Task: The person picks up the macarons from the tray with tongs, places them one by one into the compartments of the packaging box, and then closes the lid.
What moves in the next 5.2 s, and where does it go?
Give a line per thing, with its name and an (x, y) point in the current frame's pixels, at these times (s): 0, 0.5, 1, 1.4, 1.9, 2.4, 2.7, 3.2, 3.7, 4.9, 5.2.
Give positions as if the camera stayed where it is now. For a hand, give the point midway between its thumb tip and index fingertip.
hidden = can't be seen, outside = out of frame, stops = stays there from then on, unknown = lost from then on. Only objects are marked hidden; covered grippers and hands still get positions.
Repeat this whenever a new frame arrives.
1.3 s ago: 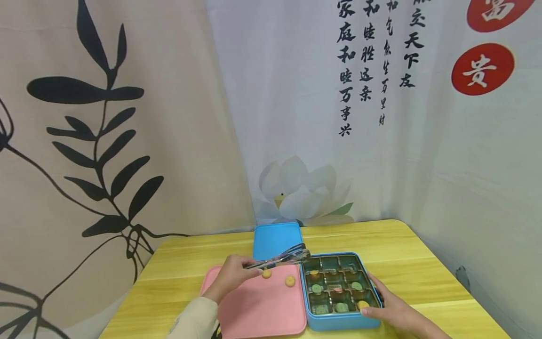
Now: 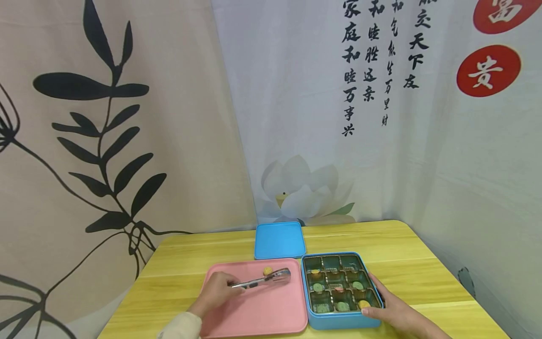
metal tongs: (260, 281) (260, 269) (279, 255) (299, 253) (306, 254) (293, 250) (283, 249) (265, 251) (246, 262) (241, 277) (241, 277)
left hand: (240, 289) (240, 280) (258, 266) (277, 263) (284, 264) (273, 260) (263, 257) (246, 262) (229, 272) (222, 288) (221, 288)

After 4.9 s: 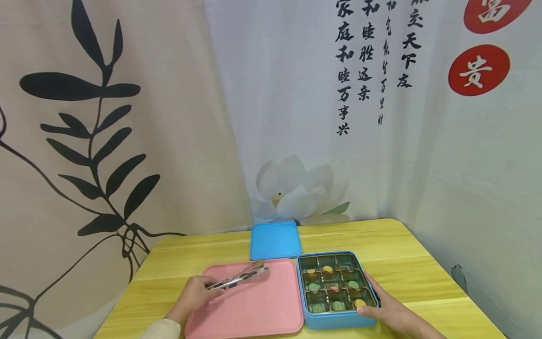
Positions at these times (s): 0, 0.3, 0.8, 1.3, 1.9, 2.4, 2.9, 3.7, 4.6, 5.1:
metal tongs: (237, 279) (237, 279) (237, 278) (237, 276) (243, 269) (257, 260) (280, 250) (314, 252) (319, 252) (304, 246)
yellow macaron: (262, 269) (262, 269) hidden hidden hidden hidden hidden hidden (345, 269) (345, 269)
left hand: (218, 289) (217, 290) (215, 290) (216, 289) (223, 279) (238, 270) (260, 260) (291, 264) (297, 261) (284, 256)

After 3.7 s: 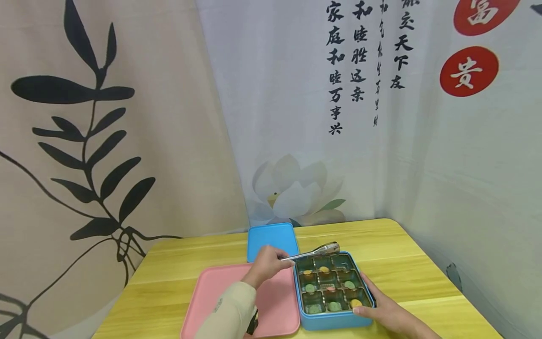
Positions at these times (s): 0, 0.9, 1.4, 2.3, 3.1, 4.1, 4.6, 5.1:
metal tongs: (310, 253) (314, 253) (298, 248) (247, 244) (203, 247) (144, 273) stops
left hand: (287, 265) (293, 262) (280, 258) (235, 257) (192, 262) (131, 292) (135, 294) (145, 295)

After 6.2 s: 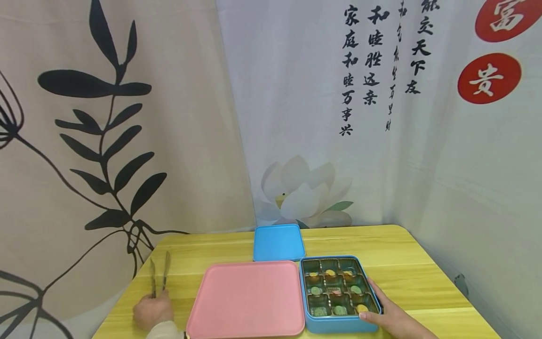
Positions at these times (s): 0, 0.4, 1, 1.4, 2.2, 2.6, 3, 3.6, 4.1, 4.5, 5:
left hand: (156, 296) (154, 290) (160, 271) (176, 259) (222, 244) (233, 239) (239, 240) (247, 243) (251, 247) stops

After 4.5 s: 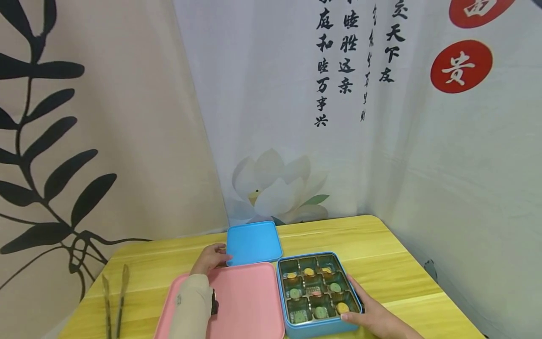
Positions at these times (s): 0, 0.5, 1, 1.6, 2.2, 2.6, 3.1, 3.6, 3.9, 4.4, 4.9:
blue square box lid: (253, 243) (253, 243) (254, 243) (254, 241) (253, 239) (257, 231) (269, 228) (275, 233) (275, 237) (275, 244) (275, 247)
left hand: (224, 252) (224, 254) (222, 254) (221, 247) (221, 243) (224, 237) (233, 235) (238, 239) stops
right hand: (341, 289) (341, 289) (340, 289) (341, 288) (331, 251) (309, 235) (298, 229) (299, 234) stops

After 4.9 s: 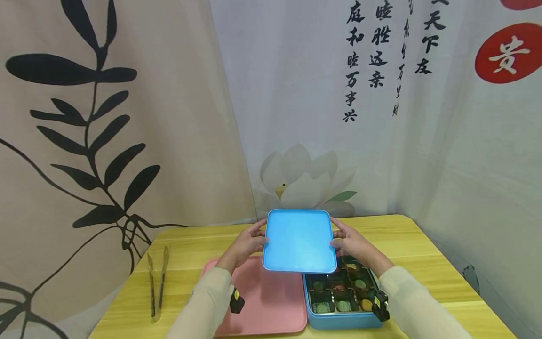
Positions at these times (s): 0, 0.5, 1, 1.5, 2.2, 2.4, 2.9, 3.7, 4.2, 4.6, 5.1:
blue square box lid: (299, 240) (300, 240) (299, 240) (300, 237) (301, 227) (300, 225) (299, 223) (302, 223) (304, 225) stops
right hand: (325, 229) (325, 229) (324, 229) (324, 227) (323, 218) (323, 218) (323, 220) (327, 224) stops

